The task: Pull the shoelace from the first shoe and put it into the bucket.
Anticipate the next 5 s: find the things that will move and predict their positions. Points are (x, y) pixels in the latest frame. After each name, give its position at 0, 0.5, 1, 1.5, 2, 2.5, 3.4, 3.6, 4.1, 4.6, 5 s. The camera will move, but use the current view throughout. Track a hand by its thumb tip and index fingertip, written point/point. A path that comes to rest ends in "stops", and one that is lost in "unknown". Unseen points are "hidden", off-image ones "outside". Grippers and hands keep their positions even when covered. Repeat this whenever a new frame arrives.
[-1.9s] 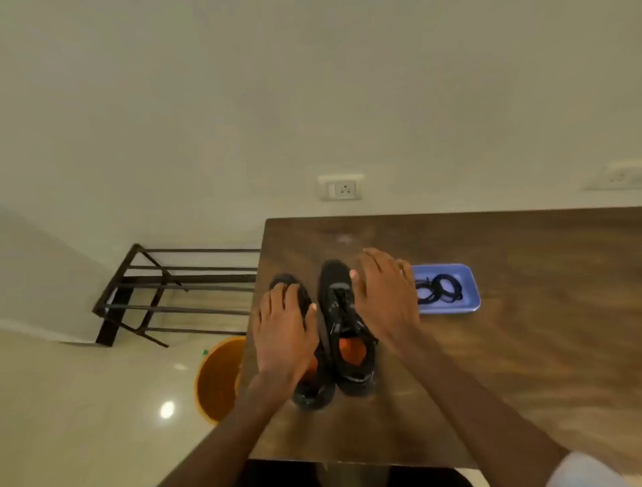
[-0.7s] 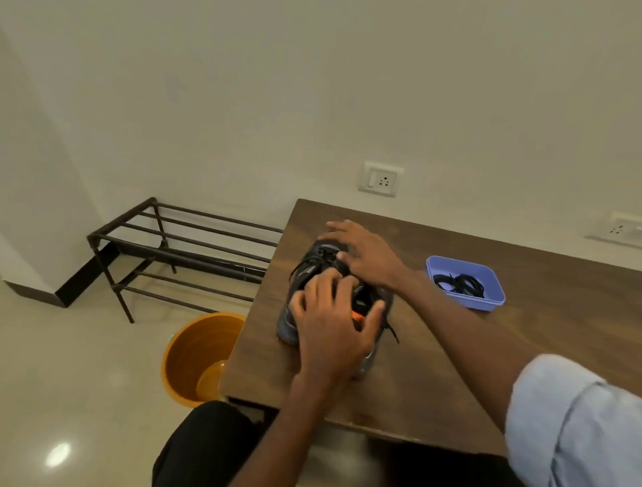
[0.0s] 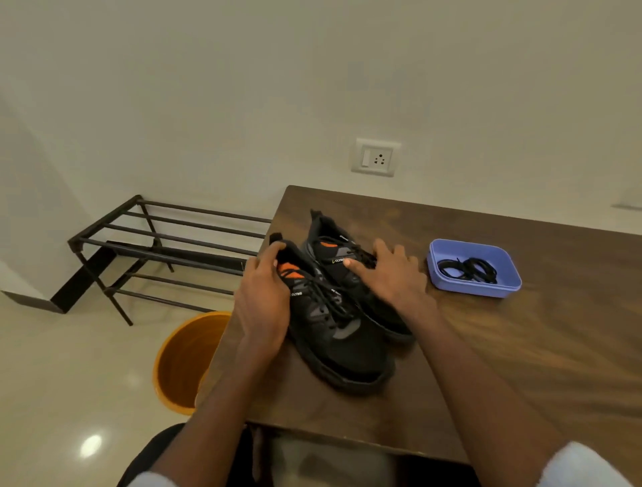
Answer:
black sneaker with orange insole: (329, 321) (324, 298) stops
black sneaker with orange insole: (356, 276) (382, 304) (388, 297) stops
black shoelace: (323, 299) (325, 281) (328, 276) (325, 276) (334, 271) (332, 284) (330, 284) (332, 282) (317, 281) (328, 283) (335, 286)
left hand: (274, 263)/(279, 241) (319, 252)/(314, 238) (305, 243)/(305, 246) (301, 231)/(305, 237) (238, 224)/(237, 232) (329, 259)/(323, 257) (328, 263)/(335, 251) (324, 251)/(328, 248) (261, 214)/(277, 235) (297, 262)/(282, 233) (329, 263)/(336, 250)
right hand: (345, 257)/(372, 255) (372, 280)/(411, 275) (351, 260)/(372, 259) (332, 274)/(340, 272) (426, 240)/(419, 243) (347, 269)/(357, 264) (330, 281)/(342, 246) (324, 289)/(341, 246) (330, 277)/(336, 262) (366, 253)/(368, 260) (379, 252)/(382, 251)

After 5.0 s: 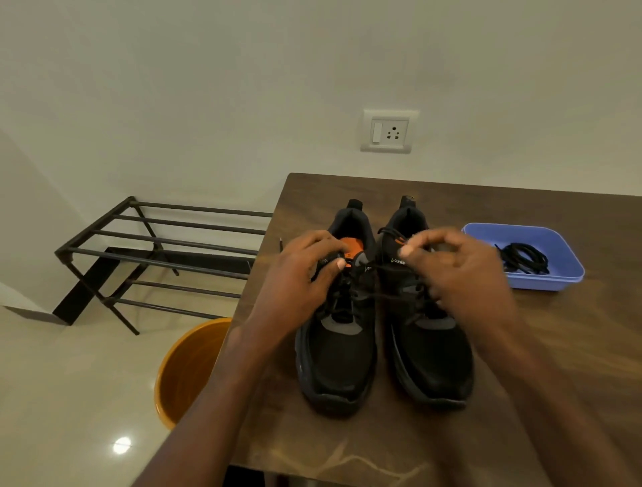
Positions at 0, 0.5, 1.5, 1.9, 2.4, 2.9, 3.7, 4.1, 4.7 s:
black shoelace: (349, 286) (346, 285) (345, 285) (343, 277) (337, 280) (323, 263) (328, 277) (327, 291) (341, 274)
left hand: (340, 263)/(347, 246) (345, 261)/(344, 247) (345, 258)/(343, 246) (327, 230)/(326, 226) (327, 239)/(324, 233) (278, 212)/(299, 215) (295, 232)/(311, 237) (320, 269)/(307, 296) (346, 285)/(333, 243)
right hand: (405, 246)/(408, 245) (383, 291)/(385, 263) (335, 305)/(354, 236) (336, 307)/(353, 238) (334, 305)/(354, 239) (334, 303)/(354, 237) (334, 302)/(355, 238) (336, 303)/(354, 236) (348, 266)/(345, 265)

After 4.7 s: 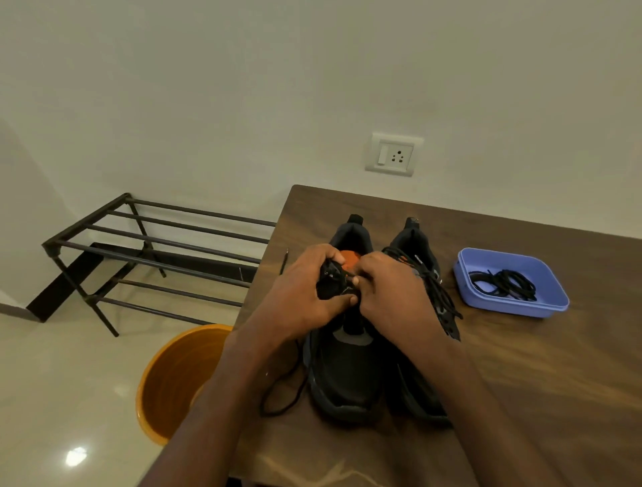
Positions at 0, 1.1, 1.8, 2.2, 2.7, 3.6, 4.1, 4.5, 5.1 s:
black shoelace: (348, 288) (358, 278) (363, 291) (363, 300) (349, 300) (353, 298) (355, 293) (352, 292) (346, 290)
left hand: (354, 300)/(343, 258) (353, 296)/(343, 254) (353, 296)/(345, 256) (360, 288)/(360, 278) (340, 260)/(344, 261) (334, 263)/(343, 265) (335, 254)/(341, 257) (328, 244)/(337, 247) (323, 238)/(330, 243)
right hand: (356, 281)/(353, 280) (406, 252)/(411, 236) (446, 256)/(447, 265) (428, 271)/(427, 294) (344, 331)/(360, 260) (346, 331)/(370, 254) stops

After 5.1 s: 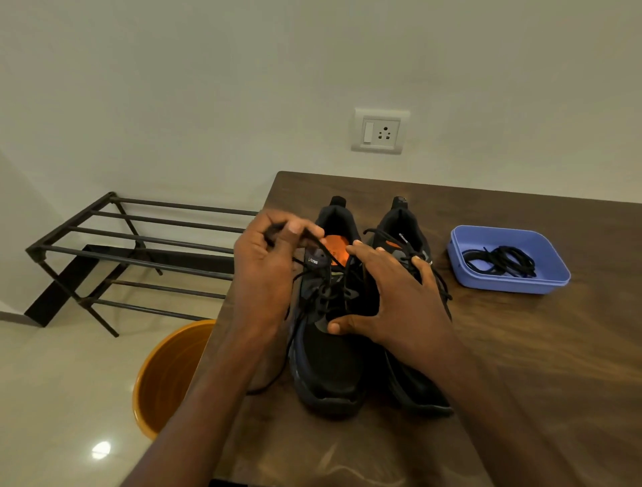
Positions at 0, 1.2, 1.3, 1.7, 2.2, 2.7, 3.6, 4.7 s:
black shoelace: (323, 278) (320, 278) (326, 284) (318, 283) (332, 283) (317, 286) (329, 283) (342, 277)
left hand: (294, 224)/(303, 228) (296, 233)/(300, 235) (330, 259)/(319, 242) (297, 227)/(304, 229) (323, 269)/(337, 258) (291, 250)/(293, 270) (340, 300)/(330, 246) (343, 302)/(329, 247)
right hand: (326, 322)/(349, 236) (327, 320)/(350, 236) (326, 319)/(349, 236) (326, 322)/(347, 235) (324, 318)/(349, 236) (331, 285)/(340, 244) (338, 272)/(333, 262) (375, 248)/(372, 240)

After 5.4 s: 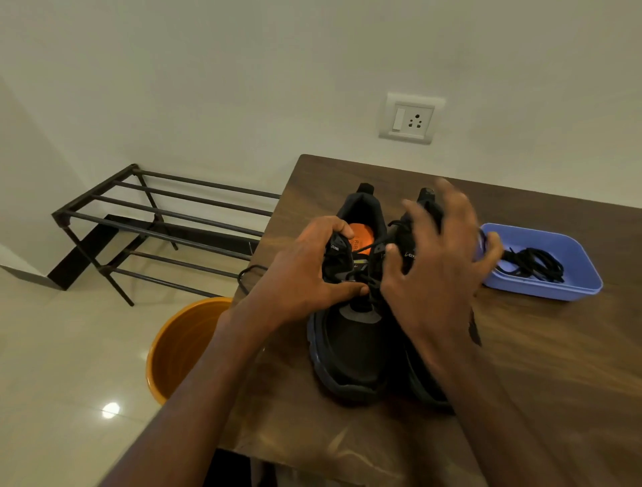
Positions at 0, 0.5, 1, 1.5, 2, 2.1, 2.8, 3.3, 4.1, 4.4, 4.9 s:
black shoelace: (364, 269) (363, 269) (364, 275) (374, 287) (358, 271) (355, 271) (359, 269) (357, 265) (349, 257) (358, 269) (347, 257)
left hand: (363, 289)/(351, 234) (362, 289)/(351, 233) (363, 286)/(354, 235) (364, 272)/(365, 268) (355, 255)/(355, 254) (343, 255)/(348, 254) (347, 232)/(352, 233) (340, 224)/(351, 229) (318, 205)/(333, 215) (355, 265)/(368, 247) (312, 208)/(322, 205)
right hand: (394, 245)/(404, 212) (386, 249)/(390, 217) (433, 227)/(437, 234) (403, 281)/(420, 327) (345, 330)/(371, 236) (346, 329)/(371, 236) (346, 329)/(368, 235) (346, 330)/(369, 234) stops

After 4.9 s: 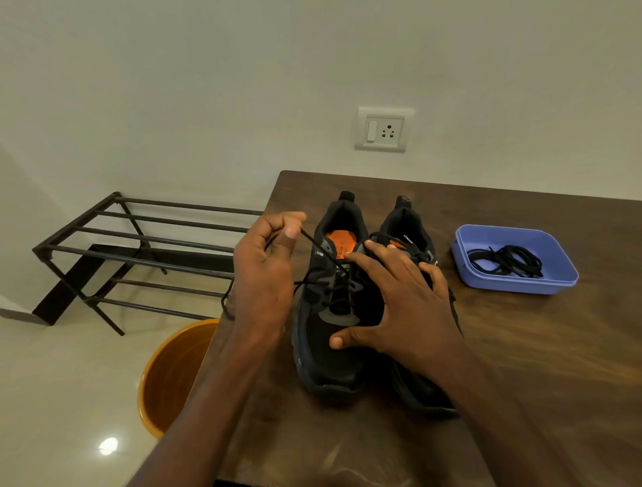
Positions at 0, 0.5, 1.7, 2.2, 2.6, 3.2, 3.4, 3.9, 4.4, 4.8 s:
black shoelace: (326, 271) (339, 280) (329, 279) (334, 280) (333, 274) (340, 277) (343, 276) (348, 273) (351, 269) (343, 276)
left hand: (288, 226)/(298, 222) (342, 279)/(336, 268) (313, 266)/(309, 263) (339, 315)/(345, 243) (343, 311)/(336, 234) (346, 318)/(331, 234) stops
right hand: (328, 340)/(349, 243) (330, 338)/(349, 244) (345, 278)/(340, 261) (344, 276)/(339, 272) (342, 271)/(335, 246) (352, 268)/(348, 246) (365, 270)/(360, 263) (383, 260)/(377, 253) (390, 261)/(382, 251) (358, 276)/(352, 268)

